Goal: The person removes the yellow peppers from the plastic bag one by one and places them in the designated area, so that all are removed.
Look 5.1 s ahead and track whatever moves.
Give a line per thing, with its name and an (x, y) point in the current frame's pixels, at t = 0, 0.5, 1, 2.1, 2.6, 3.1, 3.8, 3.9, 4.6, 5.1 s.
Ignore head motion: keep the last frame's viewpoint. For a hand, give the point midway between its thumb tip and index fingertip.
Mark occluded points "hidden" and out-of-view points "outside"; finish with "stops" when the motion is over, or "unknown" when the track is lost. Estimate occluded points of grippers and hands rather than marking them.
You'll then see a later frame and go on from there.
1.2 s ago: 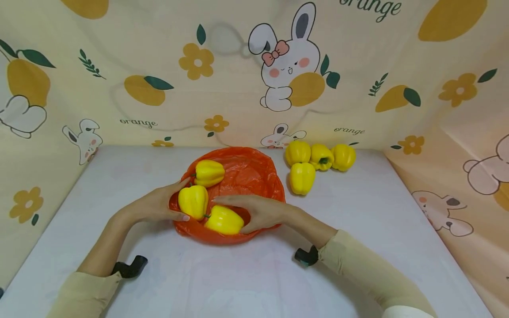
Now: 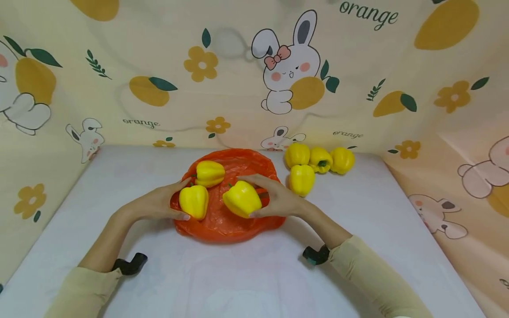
yellow bell pepper: (242, 200) (264, 191) (287, 184) (325, 173) (332, 176) (327, 180) stops
right hand: (248, 196) (269, 188) (293, 182) (332, 171) (338, 174) (332, 179) (333, 174) (331, 172) (299, 163) (270, 164)

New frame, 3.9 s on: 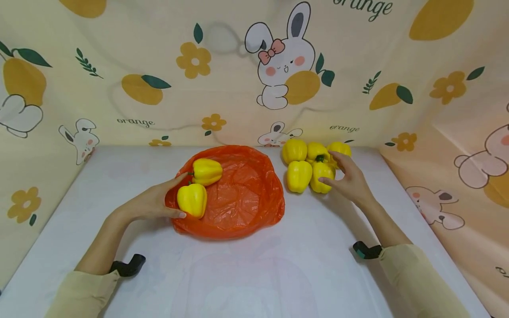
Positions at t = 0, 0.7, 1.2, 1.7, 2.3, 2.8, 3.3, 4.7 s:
yellow bell pepper: (207, 171) (207, 171) (207, 171) (207, 171) (207, 171) (207, 171) (207, 172) (241, 162)
right hand: (328, 166) (296, 158) (267, 161) (246, 163) (223, 166) (211, 169) (208, 169) (243, 159)

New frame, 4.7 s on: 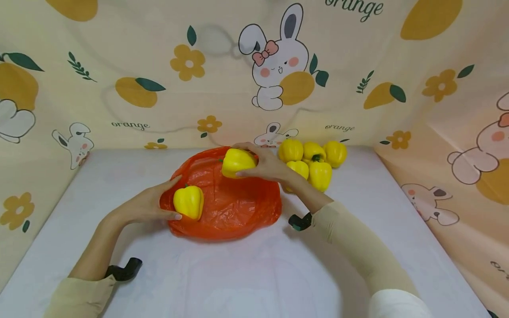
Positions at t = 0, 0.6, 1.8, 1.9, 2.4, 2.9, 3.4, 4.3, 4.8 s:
yellow bell pepper: (238, 163) (278, 154) (337, 157) (341, 158) (349, 166) (344, 174) stops
right hand: (239, 160) (281, 149) (342, 152) (345, 153) (355, 161) (351, 169) (351, 168) (319, 160) (288, 167)

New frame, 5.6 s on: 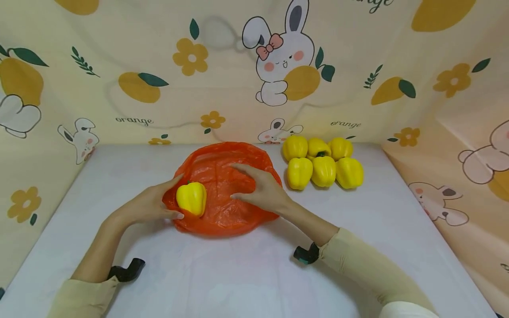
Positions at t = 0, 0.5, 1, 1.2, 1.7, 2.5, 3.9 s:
yellow bell pepper: (192, 198) (192, 198) (191, 196) (191, 196) (209, 188) (239, 187) (299, 204)
right hand: (236, 181) (208, 194) (199, 197) (199, 195) (215, 187) (247, 186) (308, 203)

